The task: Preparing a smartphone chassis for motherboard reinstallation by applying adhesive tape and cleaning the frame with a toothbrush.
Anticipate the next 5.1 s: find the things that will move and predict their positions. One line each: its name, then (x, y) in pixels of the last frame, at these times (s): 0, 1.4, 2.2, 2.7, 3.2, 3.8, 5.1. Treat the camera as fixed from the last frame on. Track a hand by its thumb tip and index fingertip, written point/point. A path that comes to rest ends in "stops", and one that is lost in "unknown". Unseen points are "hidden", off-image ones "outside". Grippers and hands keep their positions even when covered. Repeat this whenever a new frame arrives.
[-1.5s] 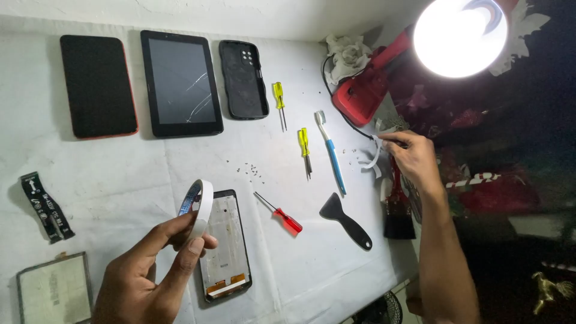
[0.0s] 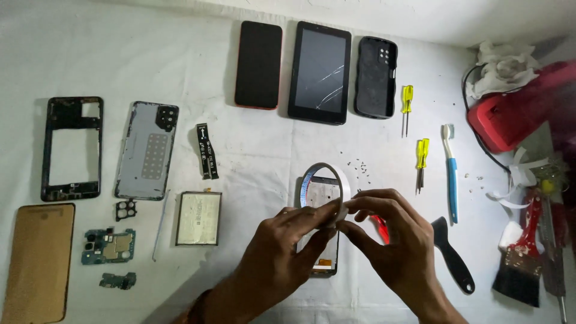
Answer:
white adhesive tape roll: (324, 192) (307, 177) (310, 221) (321, 209) (281, 189) (274, 186) (320, 208)
smartphone chassis with metal plate: (321, 227) (320, 221) (306, 222) (306, 222) (306, 222) (296, 222) (298, 228)
left hand: (332, 228)/(342, 200) (303, 198)/(310, 189) (309, 203)/(306, 191) (322, 230)/(320, 173) (284, 183)/(275, 138) (260, 169)/(266, 135) (310, 200)/(314, 184)
right hand: (336, 225)/(349, 203) (341, 213)/(343, 179) (299, 260)/(305, 234) (331, 235)/(328, 243) (303, 248)/(334, 204) (274, 278)/(305, 202) (319, 233)/(319, 236)

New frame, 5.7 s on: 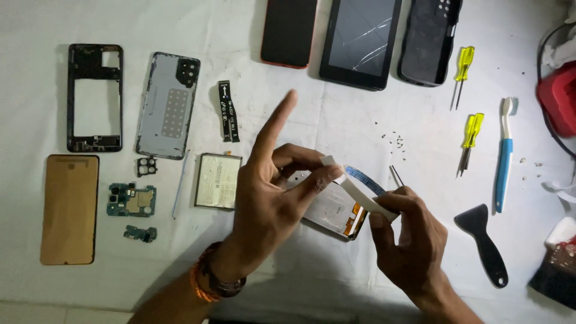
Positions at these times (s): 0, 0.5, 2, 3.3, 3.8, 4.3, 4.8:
white adhesive tape roll: (369, 193) (393, 201) (383, 200) (376, 204) (374, 201) stops
left hand: (338, 179)/(288, 97) (330, 167)/(331, 153) (291, 169)/(290, 157) stops
right hand: (380, 210)/(382, 206) (376, 194)/(376, 189) (365, 199)/(352, 193) (365, 213)/(349, 195) (366, 205)/(348, 193) (370, 200)/(348, 190) (372, 200)/(349, 193)

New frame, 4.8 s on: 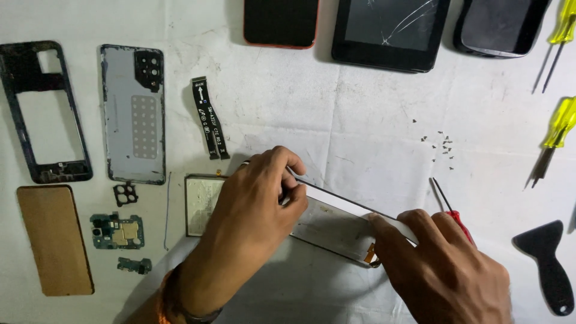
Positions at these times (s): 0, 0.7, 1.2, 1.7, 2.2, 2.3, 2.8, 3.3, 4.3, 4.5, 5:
white adhesive tape roll: (404, 231) (405, 231) (405, 233) (411, 261) (415, 240) (416, 240) (413, 269) (410, 302) (396, 292) (392, 286) hidden
smartphone chassis with metal plate: (333, 221) (333, 221) (329, 224) (331, 234) (326, 236) (326, 236) (321, 239) (323, 246) stops
left hand: (297, 189)/(299, 176) (288, 188)/(283, 164) (324, 252)/(333, 201) (317, 231)/(359, 219) (337, 257)/(363, 220) (341, 259)/(362, 222) (334, 254)/(358, 224) outside/(357, 281) (283, 271)/(275, 274) (275, 260)/(266, 267) (273, 254)/(264, 269)
right hand: (405, 229)/(373, 222) (389, 236)/(372, 219) (387, 240)/(375, 227) (401, 227)/(401, 234) (384, 231)/(399, 229) (379, 232)/(398, 229) (386, 249)/(373, 230) (383, 313)/(385, 306) (387, 308)/(377, 296) (382, 301)/(368, 279) (383, 296)/(367, 268)

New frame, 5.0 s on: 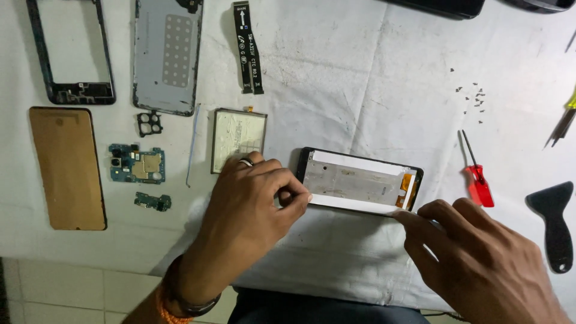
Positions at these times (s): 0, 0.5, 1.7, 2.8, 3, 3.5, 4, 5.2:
white adhesive tape roll: hidden hidden hidden hidden (423, 235) (454, 225) (453, 217) (490, 276)
left hand: (302, 193)/(293, 206) (303, 191)/(291, 206) (308, 195)/(297, 200) (352, 196)/(376, 155) (384, 209)/(375, 153) (393, 209)/(377, 160) (392, 209)/(377, 158) (381, 211)/(379, 158)
right hand: (408, 237)/(395, 210) (409, 244)/(395, 214) (404, 239)/(391, 212) (398, 228)/(395, 211) (399, 220)/(408, 218) (402, 227)/(408, 233) (404, 230)/(404, 220) (454, 269)/(462, 280)

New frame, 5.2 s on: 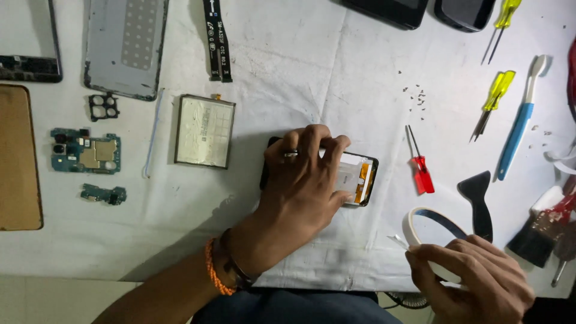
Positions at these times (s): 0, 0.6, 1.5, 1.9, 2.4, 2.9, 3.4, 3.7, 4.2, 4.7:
white adhesive tape roll: (438, 244) (396, 243) (381, 237) (412, 212) (397, 194) (396, 196) (395, 192) (394, 193) stops
left hand: (346, 199)/(344, 148) (362, 253)/(363, 229) (359, 236)/(353, 232) (302, 189)/(292, 193) (294, 166)/(285, 167) (293, 166)/(280, 171) (293, 164)/(279, 172) (291, 165)/(278, 171) (291, 162)/(277, 175) (275, 161)/(284, 150)
right hand: (410, 242)/(416, 251) (373, 254)/(374, 251) (384, 249)/(360, 222) (395, 229)/(391, 217) (384, 202)/(365, 187) (381, 206)/(362, 186) (380, 204)/(362, 180) (384, 210)/(361, 181) (382, 209)/(360, 178) (377, 204)/(361, 179)

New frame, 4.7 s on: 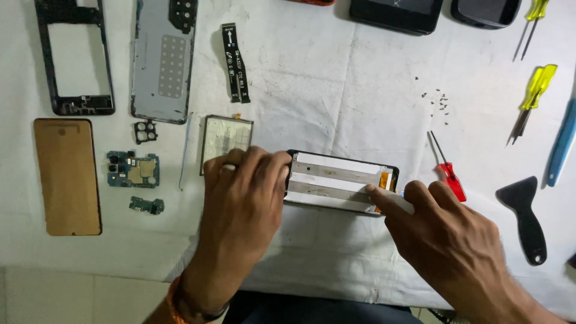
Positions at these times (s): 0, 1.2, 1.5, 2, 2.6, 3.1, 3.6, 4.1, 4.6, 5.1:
white adhesive tape roll: (403, 204) (400, 204) (404, 209) (431, 202) (489, 230) (488, 240) (488, 240) (420, 255) (412, 255) (403, 249)
smartphone chassis with metal plate: (340, 183) (340, 183) (340, 183) (340, 183) (340, 183) (344, 189) stops
left hand: (280, 173)/(288, 163) (356, 231)/(364, 192) (339, 216)/(357, 185) (352, 223)/(368, 186) (351, 223)/(367, 192) (333, 206)/(337, 175) (334, 229)/(345, 210) (346, 244)/(352, 205) (362, 251)/(361, 225) (377, 262)/(373, 255)
right hand: (389, 214)/(371, 189) (393, 214)/(374, 191) (387, 209)/(393, 195) (383, 201)/(383, 202) (439, 232)/(442, 234) (458, 234)/(470, 238) (467, 240)/(483, 237) (399, 265)/(405, 261) (391, 268)/(396, 263) (390, 272)/(380, 247)

